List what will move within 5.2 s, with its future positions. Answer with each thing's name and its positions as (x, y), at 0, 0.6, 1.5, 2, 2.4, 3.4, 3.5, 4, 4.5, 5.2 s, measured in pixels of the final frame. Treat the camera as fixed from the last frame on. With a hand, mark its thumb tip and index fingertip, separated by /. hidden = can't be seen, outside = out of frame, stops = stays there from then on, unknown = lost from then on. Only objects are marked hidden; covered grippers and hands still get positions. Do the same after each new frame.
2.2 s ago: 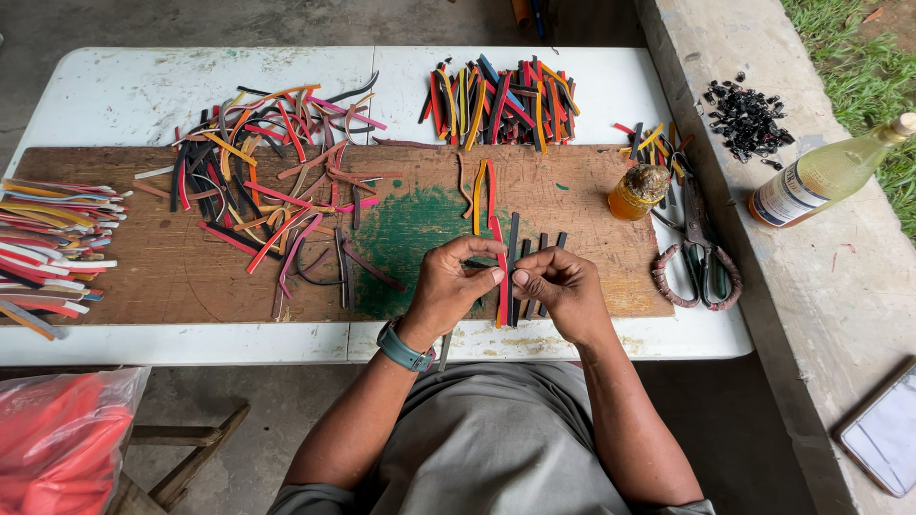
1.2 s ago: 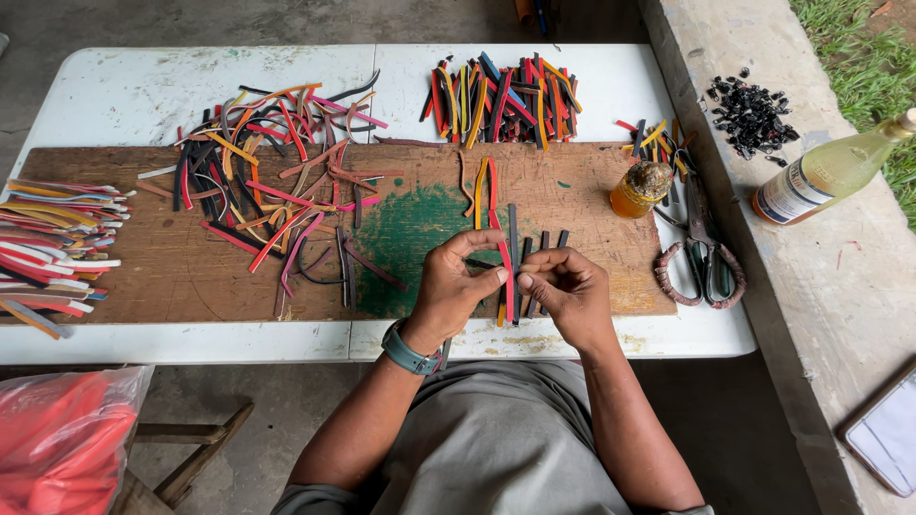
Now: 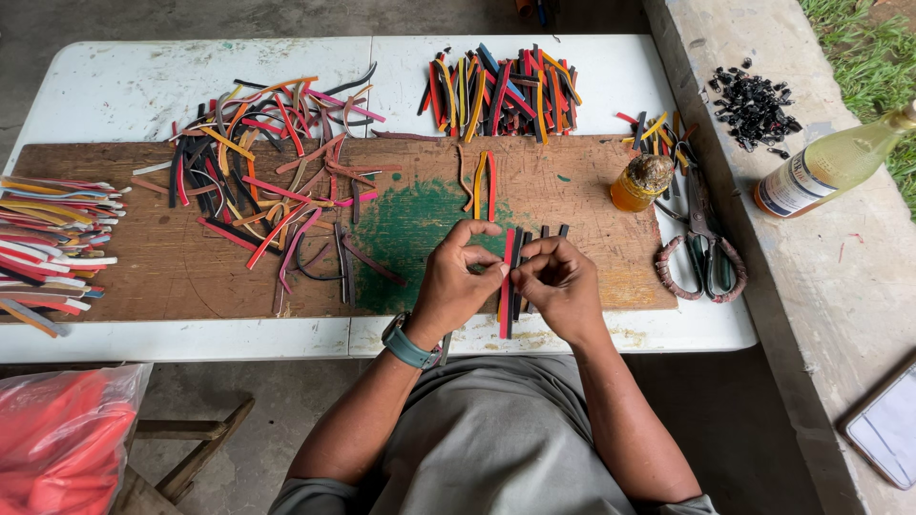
red strip: (505, 283) (509, 293) (510, 307) (513, 309) (516, 315) hidden hidden hidden hidden hidden
black strip: (512, 283) (516, 291) (517, 305) (521, 309) (523, 315) hidden hidden hidden hidden hidden
tan strip: (462, 179) (462, 179) (462, 179) (462, 179) (462, 179) (462, 179) (462, 179) (462, 179) (466, 180) (505, 235)
dark gray strip: (563, 232) (563, 232) (563, 232) (563, 232) (563, 232) (563, 232) (563, 232) (555, 258) (599, 232) (540, 232)
left hand: (506, 265)/(496, 230) (510, 269)/(510, 240) (512, 265)/(516, 259) (511, 263)/(517, 259) (514, 265)/(512, 261) (465, 87)/(453, 99) (450, 111)/(442, 112) (441, 186)/(438, 183) (464, 170)/(457, 176) (503, 263)/(516, 225)
right hand: (517, 273)/(526, 254) (526, 274)/(527, 256) (532, 268)/(529, 253) (532, 266)/(532, 260) (523, 265)/(525, 263) (598, 259)/(589, 237) (582, 262)/(574, 240) (582, 253)/(569, 251) (610, 271)/(604, 259) (544, 272)/(539, 251)

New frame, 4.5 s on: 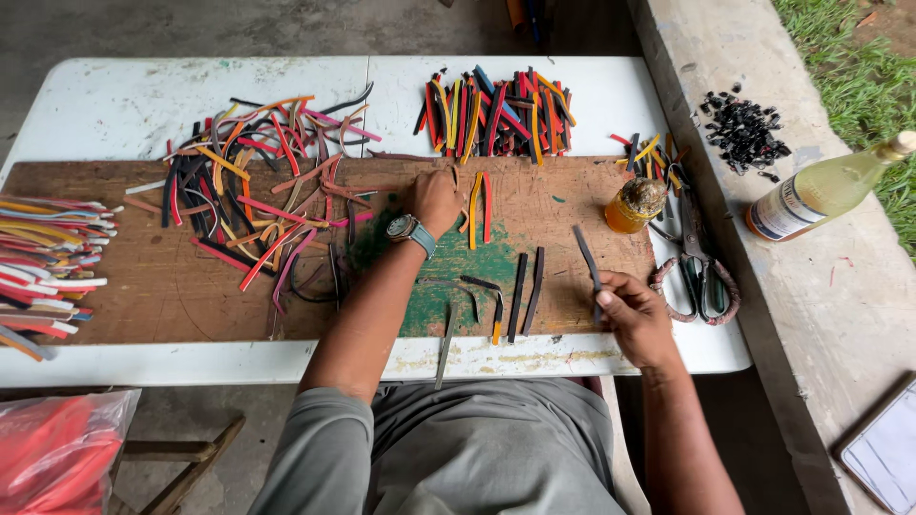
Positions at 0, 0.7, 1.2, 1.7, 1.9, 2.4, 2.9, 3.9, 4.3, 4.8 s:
tan strip: (459, 199) (499, 262) (500, 280) (495, 276) (499, 274) (503, 277) (501, 273) (502, 280) (501, 282) (494, 277)
dark gray strip: (593, 270) (534, 274) (516, 292) (527, 285) (526, 284) (524, 281) (524, 280) (515, 289) stops
left hand: (458, 188)/(451, 193) (495, 289)/(509, 251) (508, 326)/(516, 250) (496, 305)/(503, 250) (496, 312)/(509, 252) (501, 317)/(511, 244) (500, 314)/(508, 241) (501, 320)/(502, 246) (502, 324)/(505, 248) (500, 316)/(499, 242)
right hand: (603, 296)/(596, 283) (537, 297)/(532, 275) (525, 309)/(525, 272) (526, 310)/(530, 268) (524, 312)/(530, 267) (521, 320)/(527, 265) (517, 319)/(528, 263) (514, 330)/(521, 270) stops

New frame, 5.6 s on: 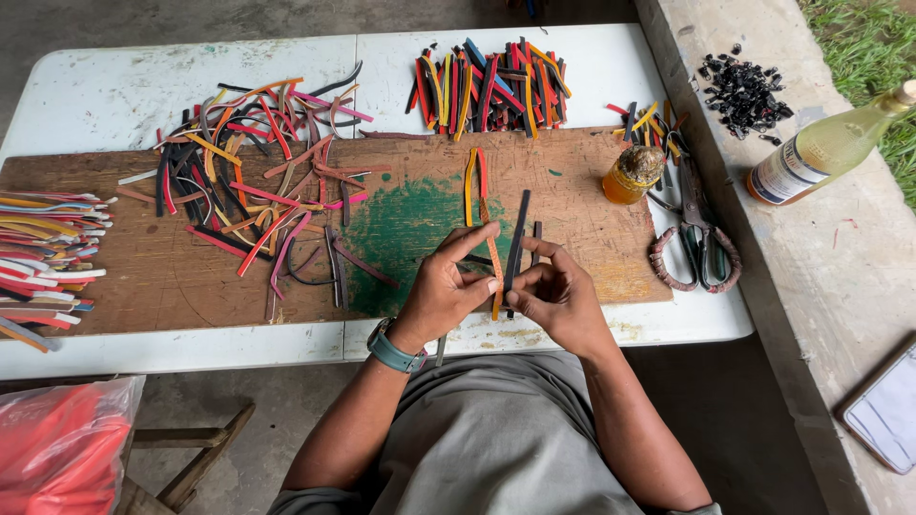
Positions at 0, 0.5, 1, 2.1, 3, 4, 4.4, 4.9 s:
tan strip: (492, 248) (496, 258) (503, 254) (514, 248) (512, 273) (507, 293) (503, 298) (505, 303)
dark gray strip: (517, 240) (512, 246) (517, 249) (524, 242) (521, 267) (514, 289) (511, 291) (512, 297)
left hand: (496, 279)/(500, 221) (496, 281)/(499, 224) (503, 276)/(514, 231) (516, 264)/(523, 223) (510, 257)/(513, 225) (504, 262)/(506, 245) (503, 262)/(505, 245) (504, 264)/(507, 252)
right hand: (511, 296)/(524, 243) (515, 289)/(526, 243) (519, 281)/(528, 232) (525, 278)/(533, 228) (527, 265)/(535, 225) (522, 269)/(533, 232) (519, 271)/(529, 237) (518, 275)/(527, 234)

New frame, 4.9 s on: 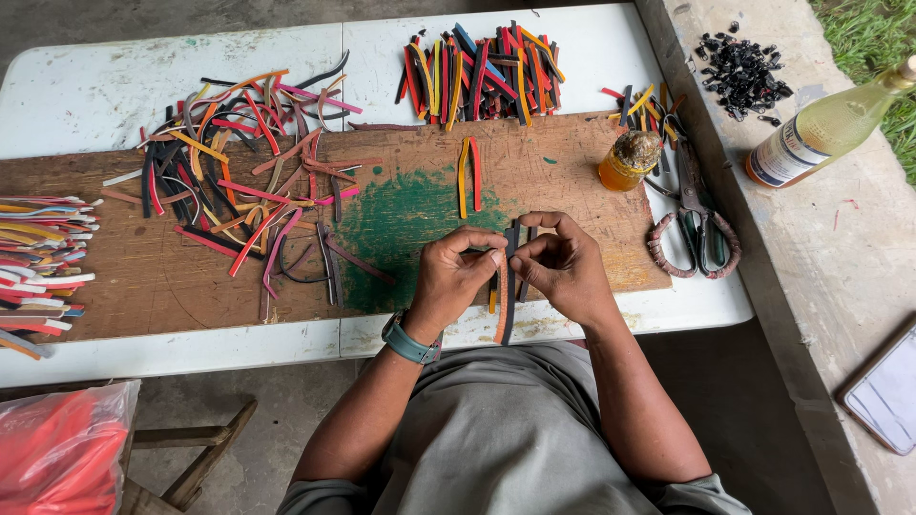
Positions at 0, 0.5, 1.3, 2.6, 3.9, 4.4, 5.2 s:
tan strip: (504, 293) (512, 307) (500, 300) (495, 301) (502, 267) (506, 145) hidden
dark gray strip: (511, 288) (519, 302) (508, 300) (502, 302) (511, 267) (514, 146) hidden
left hand: (501, 254)/(504, 242) (506, 257)/(507, 248) (505, 252)/(492, 239) (498, 257)/(498, 252) (500, 260)/(500, 258) (496, 186)/(498, 180) (432, 179)/(428, 167)
right hand: (516, 265)/(525, 223) (522, 260)/(522, 230) (519, 254)/(520, 252) (511, 265)/(515, 259) (516, 264)/(514, 261) (586, 225)/(583, 216) (574, 238)/(566, 222)

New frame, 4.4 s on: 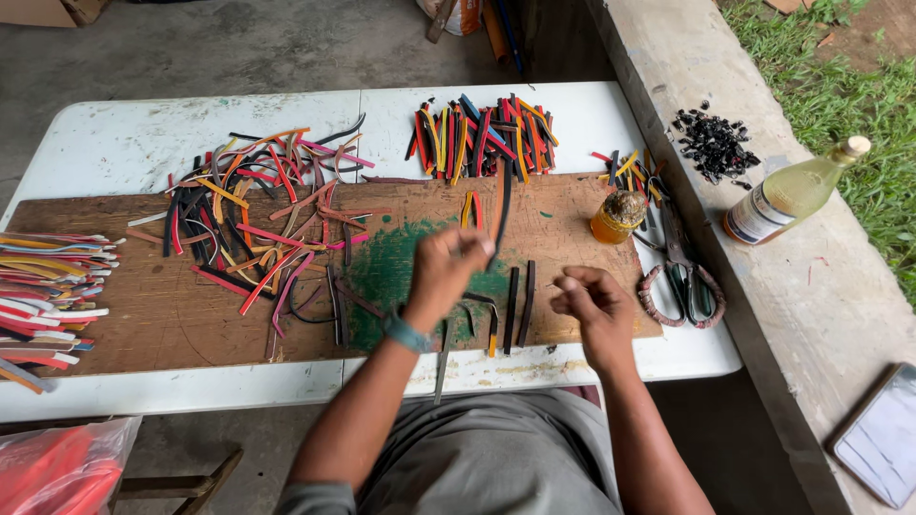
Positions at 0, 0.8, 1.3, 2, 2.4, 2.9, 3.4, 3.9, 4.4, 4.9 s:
yellow strip: (467, 209) (467, 209) (467, 209) (459, 230) (444, 236) (439, 248) (485, 294) (485, 291) (484, 286) (483, 283)
dark brown strip: (527, 303) (527, 303) (525, 341) (555, 271) (567, 269) (555, 273) (498, 291) (498, 288) (501, 282) (501, 278)
left hand: (488, 247)/(489, 242) (428, 236)/(424, 225) (358, 321)/(354, 311) (461, 228)/(450, 226) (437, 225)/(430, 224) (436, 249)/(439, 225) (483, 320)/(498, 261) (486, 322)/(491, 254) (486, 323)/(488, 249) (486, 320)/(485, 246)
right hand: (571, 286)/(568, 277) (560, 297)/(552, 282) (548, 321)/(543, 320) (562, 291)/(557, 280) (563, 295)/(559, 279) (552, 298)/(550, 278) (502, 328)/(502, 288) (504, 334)/(503, 287) (506, 332)/(507, 278) (504, 332)/(506, 278)

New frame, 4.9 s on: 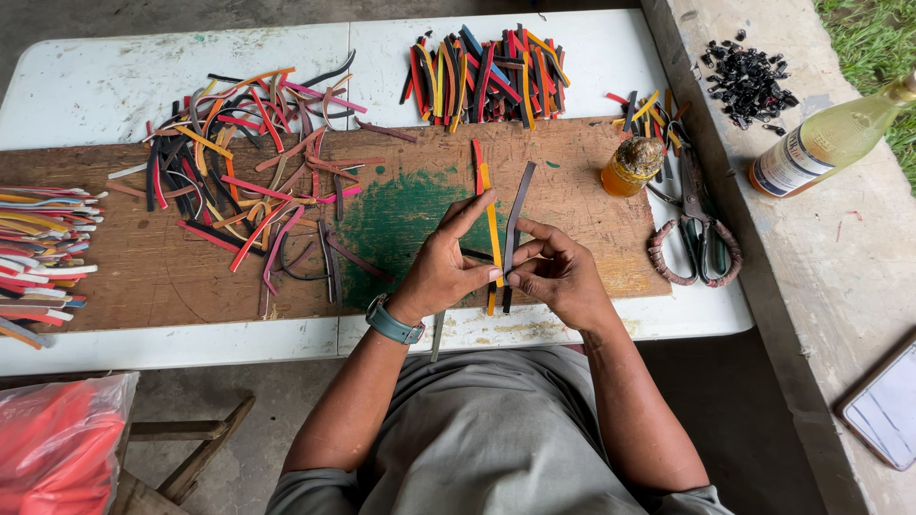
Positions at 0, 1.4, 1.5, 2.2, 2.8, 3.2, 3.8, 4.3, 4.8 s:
yellow strip: (492, 225) (490, 229) (488, 230) (482, 237) (486, 242) (491, 245) (498, 243) (504, 252) (500, 257)
dark brown strip: (512, 220) (510, 226) (505, 240) (509, 230) (504, 237) (520, 233) (513, 230) (510, 258) (513, 254)
left hand: (496, 269)/(495, 189) (494, 270)/(493, 194) (491, 273)/(489, 198) (488, 262)/(467, 200) (493, 263)/(481, 220) (497, 264)/(485, 224) (498, 259)/(484, 224) (501, 259)/(500, 245) (493, 256)/(497, 237)
right hand: (515, 281)/(517, 224) (511, 279)/(519, 225) (509, 280)/(519, 227) (508, 282)/(521, 223) (517, 269)/(533, 228) (517, 268)/(516, 259) stops

